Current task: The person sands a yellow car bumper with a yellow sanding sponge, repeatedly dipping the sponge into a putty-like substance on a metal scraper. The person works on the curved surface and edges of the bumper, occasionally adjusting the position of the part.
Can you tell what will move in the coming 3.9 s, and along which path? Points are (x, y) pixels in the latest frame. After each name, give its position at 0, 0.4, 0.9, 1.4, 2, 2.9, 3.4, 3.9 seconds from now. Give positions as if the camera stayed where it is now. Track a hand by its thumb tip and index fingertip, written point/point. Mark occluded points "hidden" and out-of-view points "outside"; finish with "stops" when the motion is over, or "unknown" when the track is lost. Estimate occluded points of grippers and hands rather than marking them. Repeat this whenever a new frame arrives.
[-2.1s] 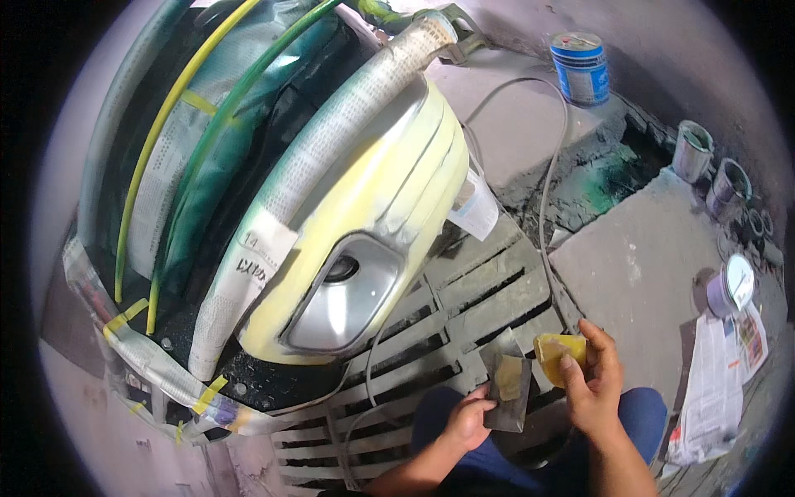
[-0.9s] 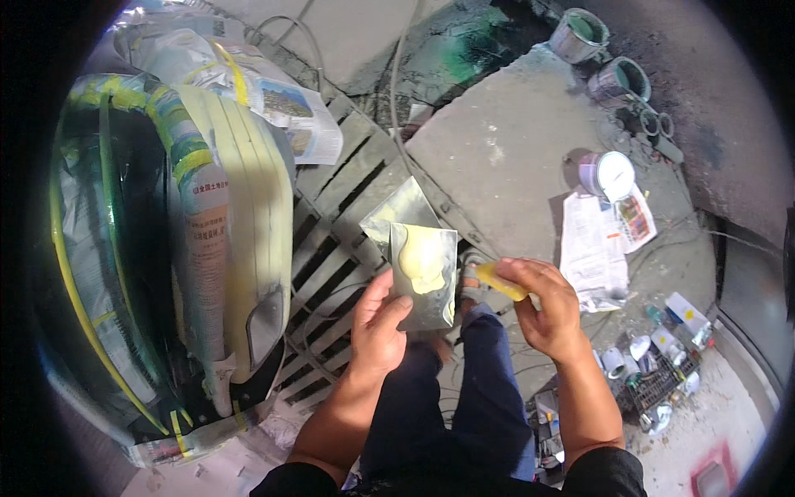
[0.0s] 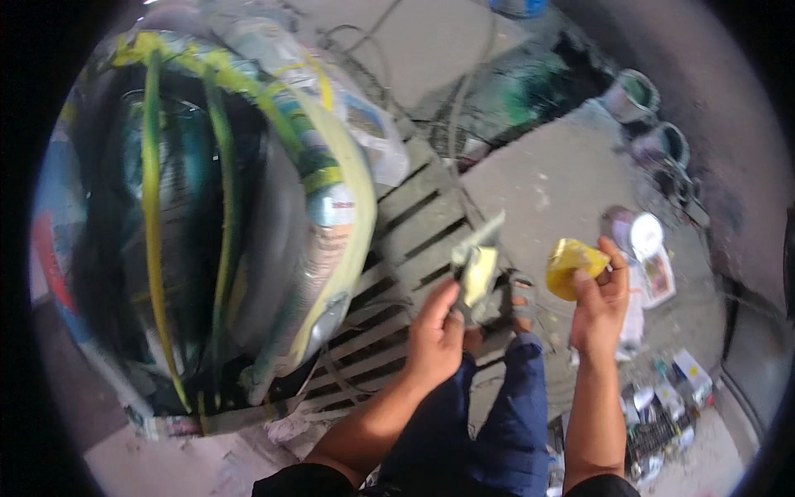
yellow putty spreader (sponge): (574, 267) (404, 171) (324, 140) (335, 195) (324, 297) (337, 130) (344, 188) (334, 164)
metal scrapers with putty: (477, 270) (467, 349) (469, 365) (462, 371) (443, 408) (466, 368) (474, 364) (478, 364)
left hand: (459, 314)/(454, 284) (460, 376)/(455, 353) (462, 392)/(458, 372) (452, 395)/(451, 376) (436, 413)/(439, 393) (455, 391)/(455, 372) (463, 390)/(461, 374) (467, 390)/(464, 374)
right hand: (581, 272)/(600, 242) (413, 177)/(406, 139) (348, 139)/(325, 109) (353, 193)/(337, 165) (342, 300)/(327, 271) (355, 133)/(340, 105) (367, 189)/(345, 162) (359, 169)/(340, 146)

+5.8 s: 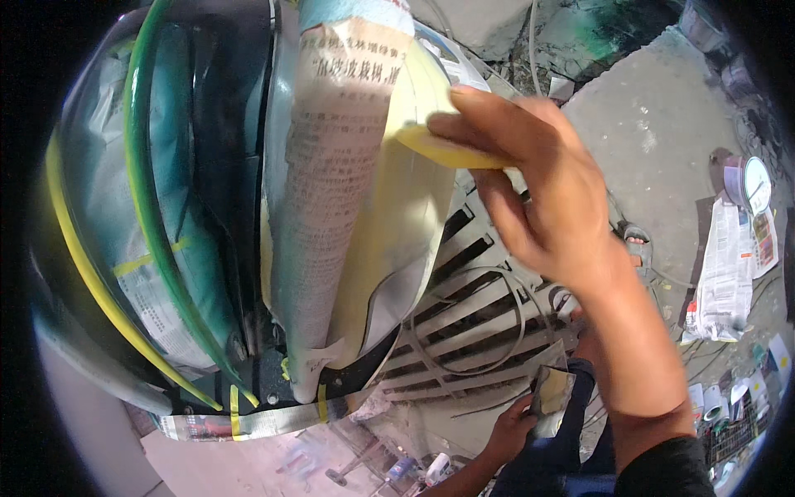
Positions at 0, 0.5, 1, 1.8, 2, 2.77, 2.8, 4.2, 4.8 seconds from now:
yellow putty spreader (sponge): (450, 149) (396, 190) (381, 269) (392, 208) (400, 163) (668, 201) (672, 191) (401, 3) (379, 144)
metal scrapers with putty: (550, 393) (546, 394) (545, 399) (548, 398) (549, 396) (576, 277) (584, 262) (592, 159) (605, 157)
left hand: (533, 418)/(536, 394) (529, 420)/(532, 398) (529, 422)/(533, 399) (534, 423)/(534, 403) (534, 421)/(536, 400) (576, 325)/(575, 273) (584, 307)/(578, 253) (604, 185)/(586, 161) (617, 187)/(597, 163)
right hand: (492, 166)/(470, 99) (424, 175)/(386, 164) (422, 273)/(394, 261) (435, 215)/(412, 204) (434, 156)/(406, 142) (679, 208)/(681, 153) (683, 200)/(683, 146) outside (410, 125)/(369, 129)

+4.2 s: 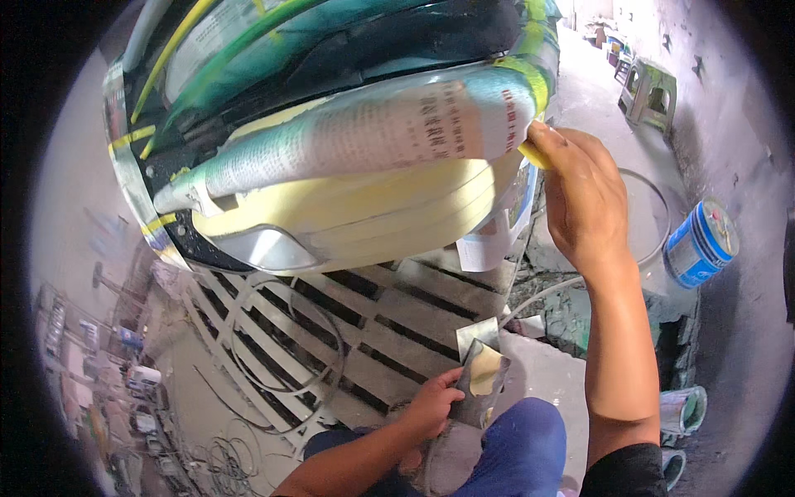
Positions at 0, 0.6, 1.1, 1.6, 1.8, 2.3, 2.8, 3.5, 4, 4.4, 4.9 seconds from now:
yellow putty spreader (sponge): (534, 153) (398, 179) (337, 232) (465, 169) (357, 201) (491, 167) (538, 145) (546, 128) (530, 147) (424, 195) (473, 185)
metal scrapers with putty: (481, 375) (489, 385) (495, 389) (492, 382) (490, 386) (483, 381) (476, 377) (465, 371) (466, 370) (465, 377) (474, 366)
left hand: (464, 395)/(476, 371) (470, 407)/(480, 381) (477, 408)/(487, 382) (474, 407)/(485, 381) (472, 407)/(483, 382) (466, 403)/(477, 378) (459, 399)/(470, 375) (447, 394)/(458, 371) (451, 393)/(461, 370) (453, 393)/(463, 372) (460, 390)/(470, 368)
right hand: (557, 173)/(535, 132) (423, 197)/(407, 165) (381, 266)/(351, 230) (486, 190)/(465, 161) (384, 230)/(367, 194) (502, 197)/(491, 153) (538, 166)/(541, 130) (549, 143)/(558, 111) (539, 167)/(537, 135) (433, 235)/(431, 195) (481, 219)/(472, 169)

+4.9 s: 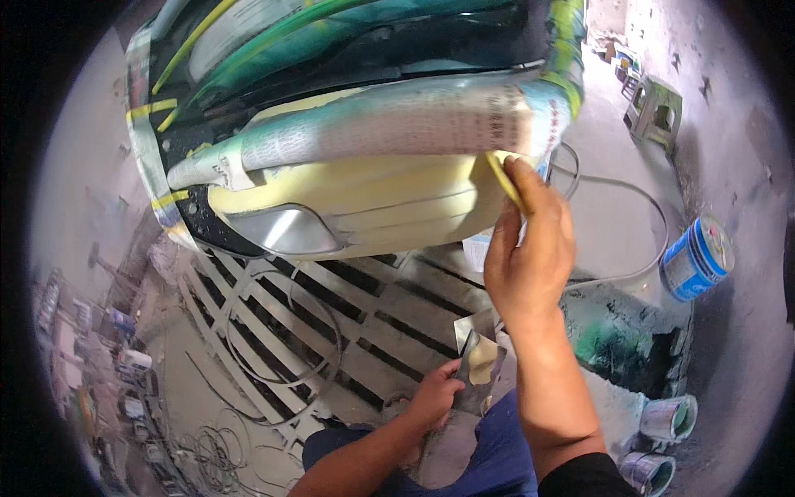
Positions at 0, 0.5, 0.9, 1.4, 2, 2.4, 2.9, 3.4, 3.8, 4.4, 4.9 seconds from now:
yellow putty spreader (sponge): (506, 181) (437, 246) (569, 330) (576, 386) (603, 389) (610, 383) (626, 365) (627, 385) (585, 382) (596, 361) (612, 330)
metal scrapers with putty: (479, 362) (475, 371) (485, 342) (530, 341) (555, 358) (557, 362) (568, 368) (558, 348) (565, 338) (554, 340) (517, 341)
left hand: (464, 385)/(475, 364) (464, 379)/(473, 357) (471, 373)/(484, 339) (521, 368)/(527, 335) (543, 384)/(552, 355) (548, 389)/(551, 356) (550, 391)/(570, 360) (538, 378)/(552, 341) (543, 372)/(553, 337) (525, 373)/(539, 339) (484, 367)/(495, 339)
right hand: (509, 213)/(508, 167) (454, 266)/(447, 231) (574, 339)/(598, 309) (572, 402)/(598, 377) (603, 400)/(631, 373) (614, 397)/(641, 370) (642, 354)/(662, 330) (636, 383)/(663, 352) (590, 406)/(592, 384) (607, 381)/(605, 364) (621, 331)/(632, 301)

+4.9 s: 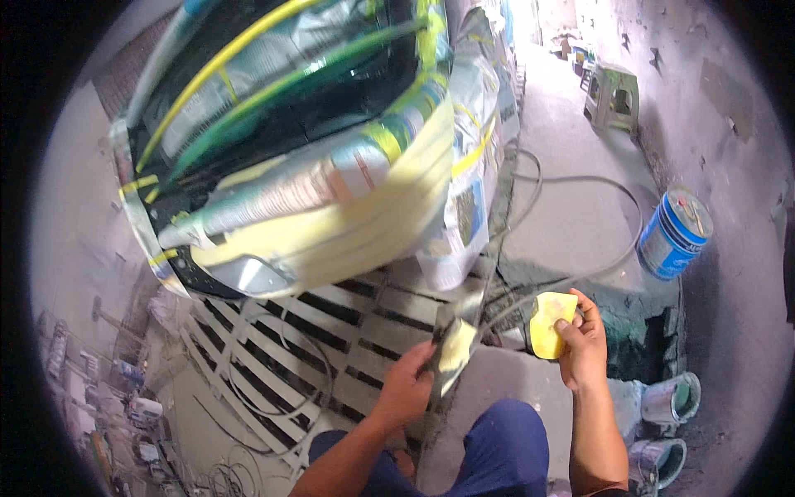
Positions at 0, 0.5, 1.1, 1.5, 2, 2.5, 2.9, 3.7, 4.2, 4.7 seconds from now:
yellow putty spreader (sponge): (551, 323) (518, 225) (499, 154) (461, 103) (438, 103) (429, 137) (398, 183) (431, 128) (387, 183) (405, 154)
metal scrapers with putty: (456, 347) (447, 356) (444, 347) (433, 347) (430, 348) (444, 341) (449, 343) (450, 348) (457, 350) (457, 354)
left hand: (428, 373)/(435, 347) (419, 379)/(433, 361) (420, 360)/(428, 341) (413, 366)/(417, 348) (410, 364)/(410, 345) (424, 356)/(428, 339) (430, 357)/(434, 340) (431, 363)/(434, 346) (436, 365)/(442, 349) (437, 367)/(443, 350)
right hand: (559, 323)/(570, 292) (528, 220)/(528, 187) (508, 147)/(502, 124) (472, 108)/(465, 80) (457, 108)/(441, 85) (439, 144)/(437, 112) (416, 191)/(407, 151) (445, 132)/(434, 111) (409, 192)/(395, 166) (423, 163)/(414, 144)

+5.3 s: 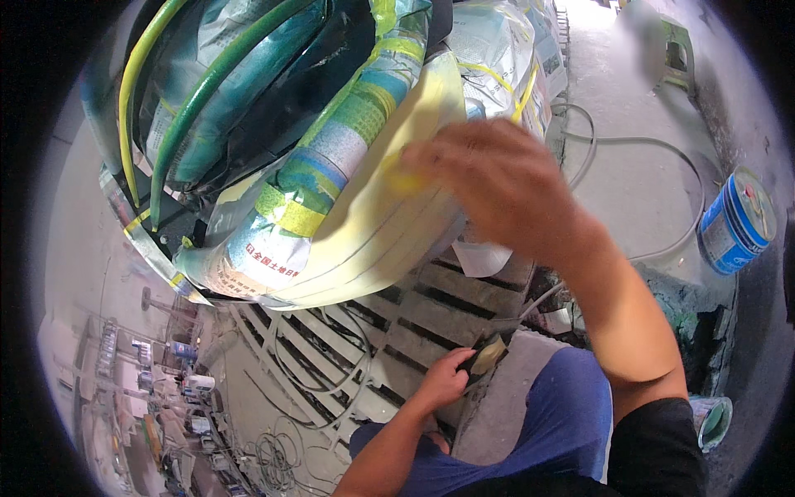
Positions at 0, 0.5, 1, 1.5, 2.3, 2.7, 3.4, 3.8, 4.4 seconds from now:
yellow putty spreader (sponge): (402, 174) (353, 213) (440, 73) (395, 157) (423, 126) (466, 78) (464, 84) (463, 91) (461, 116)
right hand: (440, 183)/(416, 161) (386, 235)/(357, 211) (478, 87)/(450, 67) (430, 160)/(399, 142) (464, 141)/(432, 114) (498, 93)/(475, 68) (497, 93)/(469, 75) (496, 97)/(470, 80) (490, 132)/(465, 107)

